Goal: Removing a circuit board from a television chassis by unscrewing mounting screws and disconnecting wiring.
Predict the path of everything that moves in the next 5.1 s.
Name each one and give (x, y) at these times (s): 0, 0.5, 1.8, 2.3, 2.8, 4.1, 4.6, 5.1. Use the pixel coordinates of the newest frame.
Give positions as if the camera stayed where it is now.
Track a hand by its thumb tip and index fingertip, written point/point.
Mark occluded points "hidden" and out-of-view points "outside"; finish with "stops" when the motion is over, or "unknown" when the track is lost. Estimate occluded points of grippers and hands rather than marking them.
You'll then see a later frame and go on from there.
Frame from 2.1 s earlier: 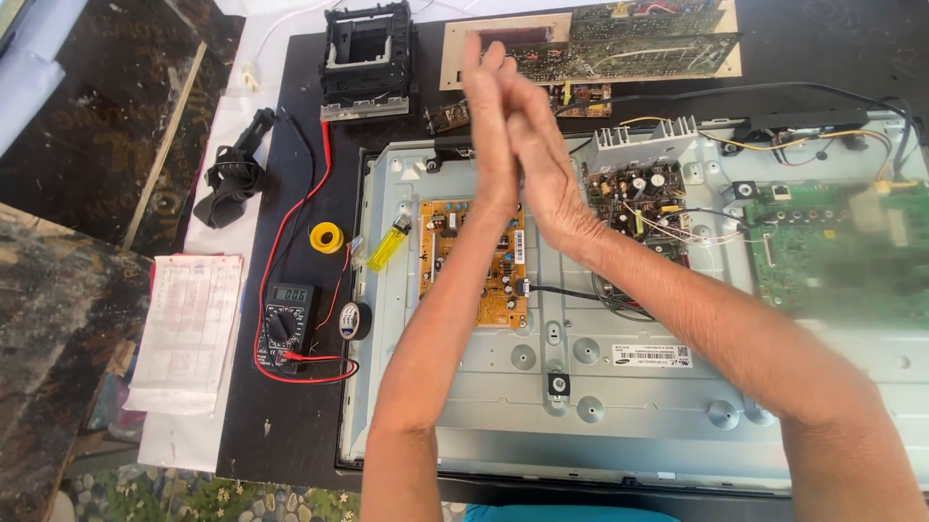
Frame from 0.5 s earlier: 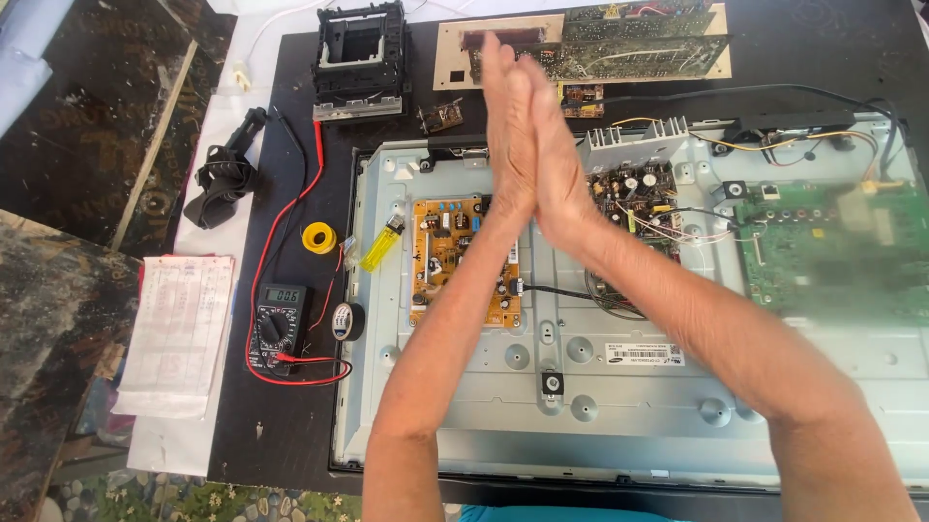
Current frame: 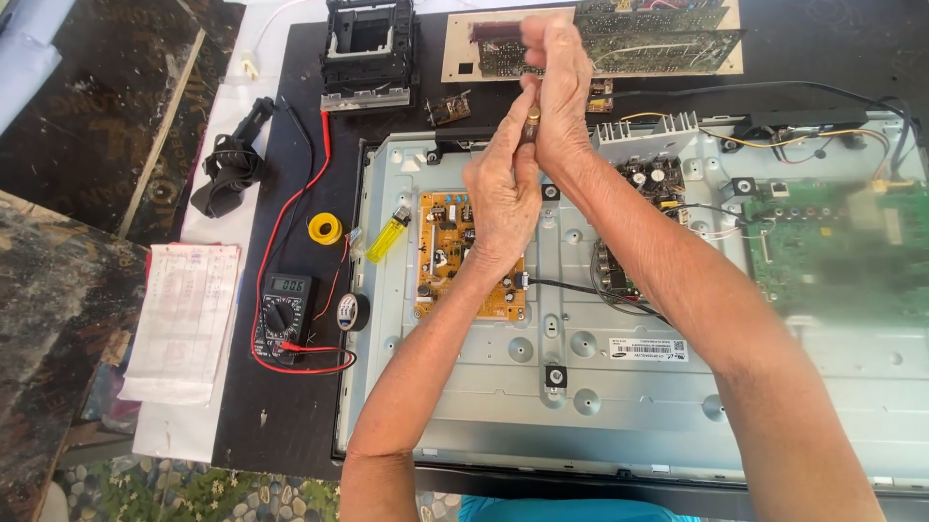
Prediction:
clear tester screwdriver with brass cap: (531, 125) (558, 140) (576, 172) (590, 170) (604, 197) (440, 301) (433, 301) (418, 284)
left hand: (520, 149)/(525, 91) (551, 165)/(524, 116) (495, 205)/(507, 179) (499, 207)/(504, 186) (471, 201)/(477, 179) (414, 327)/(417, 318) stops
right hand: (562, 32)/(525, 32) (533, 135)/(532, 128) (556, 167)/(557, 160) (574, 164)/(572, 159) (593, 197)/(594, 190) (421, 319)/(420, 307) (411, 317)/(410, 306) (403, 297)/(411, 288)

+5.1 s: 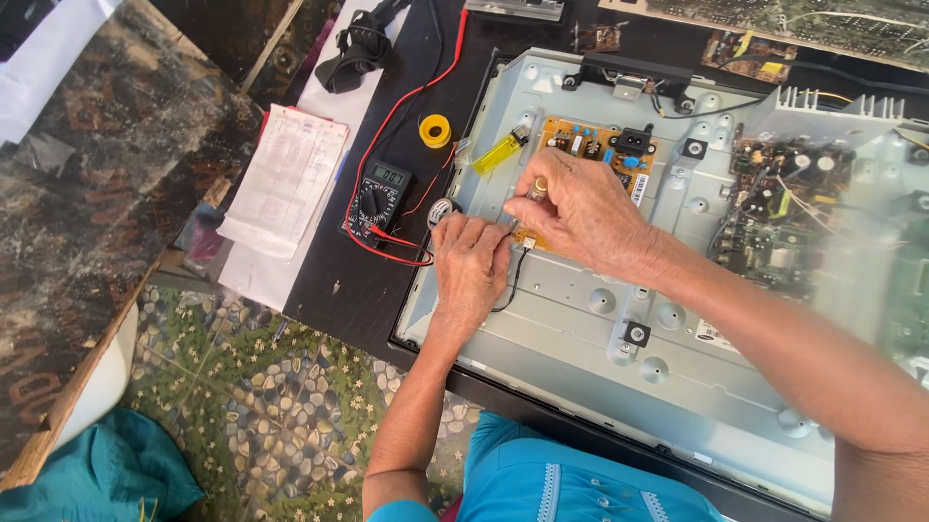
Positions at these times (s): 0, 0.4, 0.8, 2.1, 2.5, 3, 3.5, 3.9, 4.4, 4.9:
clear tester screwdriver with brass cap: (536, 193) (512, 202) (516, 196) (526, 196) (531, 191) (529, 194) (540, 198) (538, 208) (548, 198) (539, 189)
left hand: (507, 237)/(509, 232) (520, 225)/(515, 229) (531, 220)/(517, 225) (533, 218)/(519, 215) (531, 214)/(516, 215) (533, 219)/(518, 207) (544, 220)/(527, 210) (539, 223)/(525, 212) (533, 217)/(538, 201) (538, 216)/(532, 210)
right hand: (515, 202)/(527, 195) (497, 213)/(503, 205) (497, 207)/(506, 195) (506, 207)/(504, 185) (509, 195)/(501, 177) (516, 204)/(511, 189) (518, 205)/(514, 197) (524, 209)/(521, 198) (524, 201)/(512, 191) (528, 186)/(510, 173)

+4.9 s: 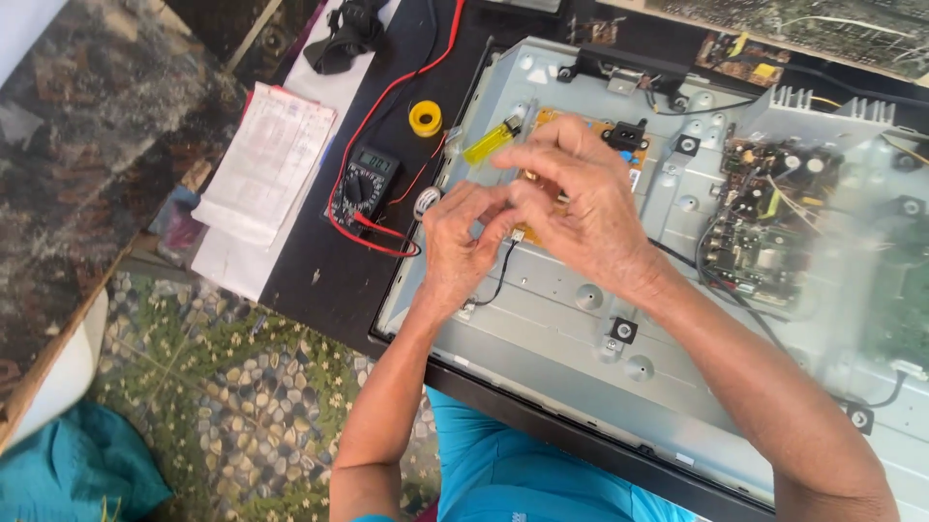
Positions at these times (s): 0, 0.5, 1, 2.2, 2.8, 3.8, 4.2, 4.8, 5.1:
clear tester screwdriver with brass cap: (527, 177) (529, 172) (534, 180) (728, 259) (791, 281) (752, 318) (750, 319) (764, 331) (768, 301)
left hand: (524, 207)/(519, 200) (519, 212)/(512, 193) (500, 228)/(498, 224) (490, 221)/(488, 226) (527, 230)/(523, 232) (644, 281)/(641, 280) (621, 278)/(621, 284) (633, 284)/(633, 274) (540, 243)/(546, 224)
right hand: (516, 174)/(497, 159) (511, 182)/(514, 159) (520, 183)/(508, 163) (742, 257)/(749, 251) (853, 306)/(851, 300) (769, 320)/(785, 321) (770, 321)/(783, 322) (782, 344)/(814, 334) (789, 323)/(811, 299)

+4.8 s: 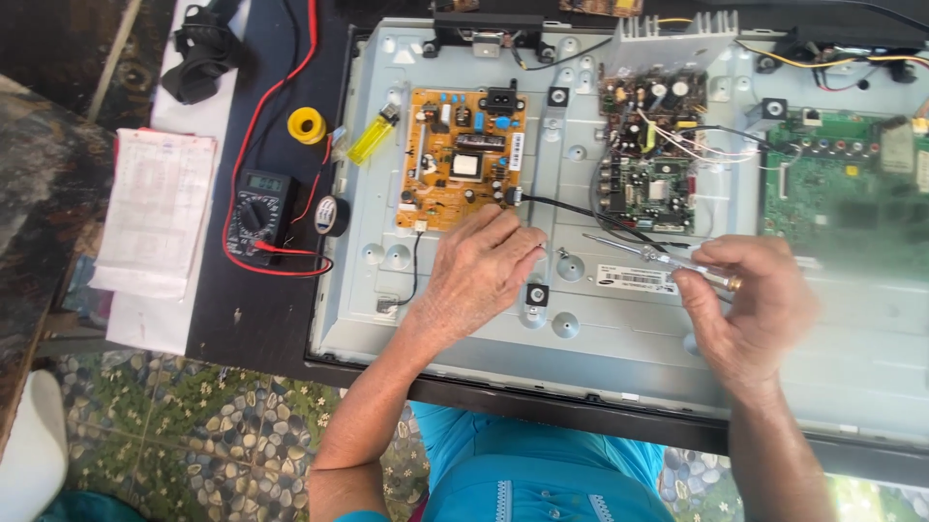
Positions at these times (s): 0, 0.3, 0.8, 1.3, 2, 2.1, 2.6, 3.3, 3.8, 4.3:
clear tester screwdriver with brass cap: (665, 260) (653, 233) (564, 232) (561, 229) (523, 190) (522, 187) hidden hidden (519, 191) (519, 192)
left hand: (538, 244)/(534, 234) (428, 228)/(432, 207) (496, 232)/(501, 226) (502, 234)/(505, 234) (525, 216)/(523, 207) (519, 212)/(517, 206) (523, 218)/(514, 190) (520, 212)/(525, 183) (510, 206)/(516, 184) (518, 204)/(515, 190)
right hand: (682, 269)/(708, 251) (673, 250)/(689, 221) (565, 247)/(574, 219) (558, 234)/(564, 213) (499, 197)/(513, 185) (494, 203)/(512, 180) (493, 213)/(483, 172) (515, 200)/(496, 171) (528, 183)/(501, 156) (500, 198)/(504, 166)

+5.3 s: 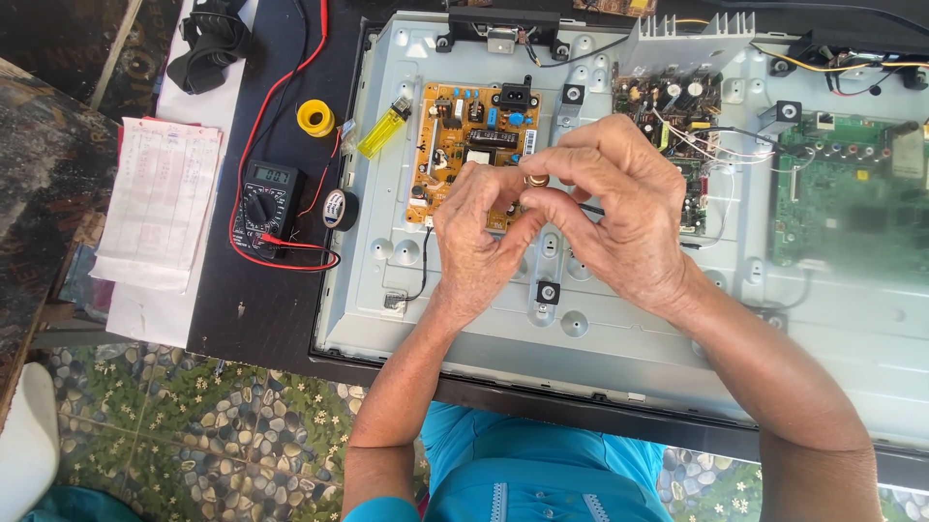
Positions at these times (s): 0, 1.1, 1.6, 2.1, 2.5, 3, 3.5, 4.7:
clear tester screwdriver with brass cap: (533, 181) (535, 191) (547, 193) (611, 208) (673, 223) (719, 209) hidden hidden
left hand: (537, 198)/(529, 190) (532, 211)/(521, 197) (524, 230)/(515, 219) (520, 227)/(519, 233) (558, 244)/(557, 245) (545, 229)/(545, 230) (482, 276)/(482, 272) (458, 286)/(462, 284)
right hand: (528, 184)/(528, 164) (519, 202)/(528, 171) (524, 208)/(527, 167) (570, 190)/(551, 177) (699, 208)/(682, 194) (759, 197)/(754, 164) (610, 271)/(597, 266) (578, 251)/(577, 248)

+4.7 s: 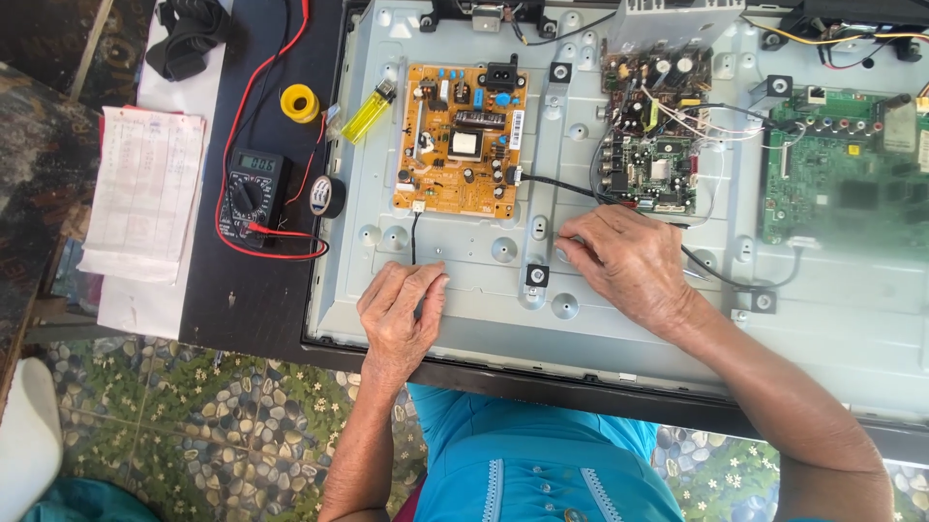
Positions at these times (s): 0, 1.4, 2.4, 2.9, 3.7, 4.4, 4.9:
left hand: (443, 272)/(448, 269) (410, 223)/(409, 235) (419, 230)/(413, 240) (441, 228)/(408, 208) (462, 212)/(406, 161) stops
right hand: (564, 234)/(564, 231) (549, 185)/(552, 180) (533, 176)/(548, 179) (535, 175)/(549, 181) (544, 180)/(551, 183) stops

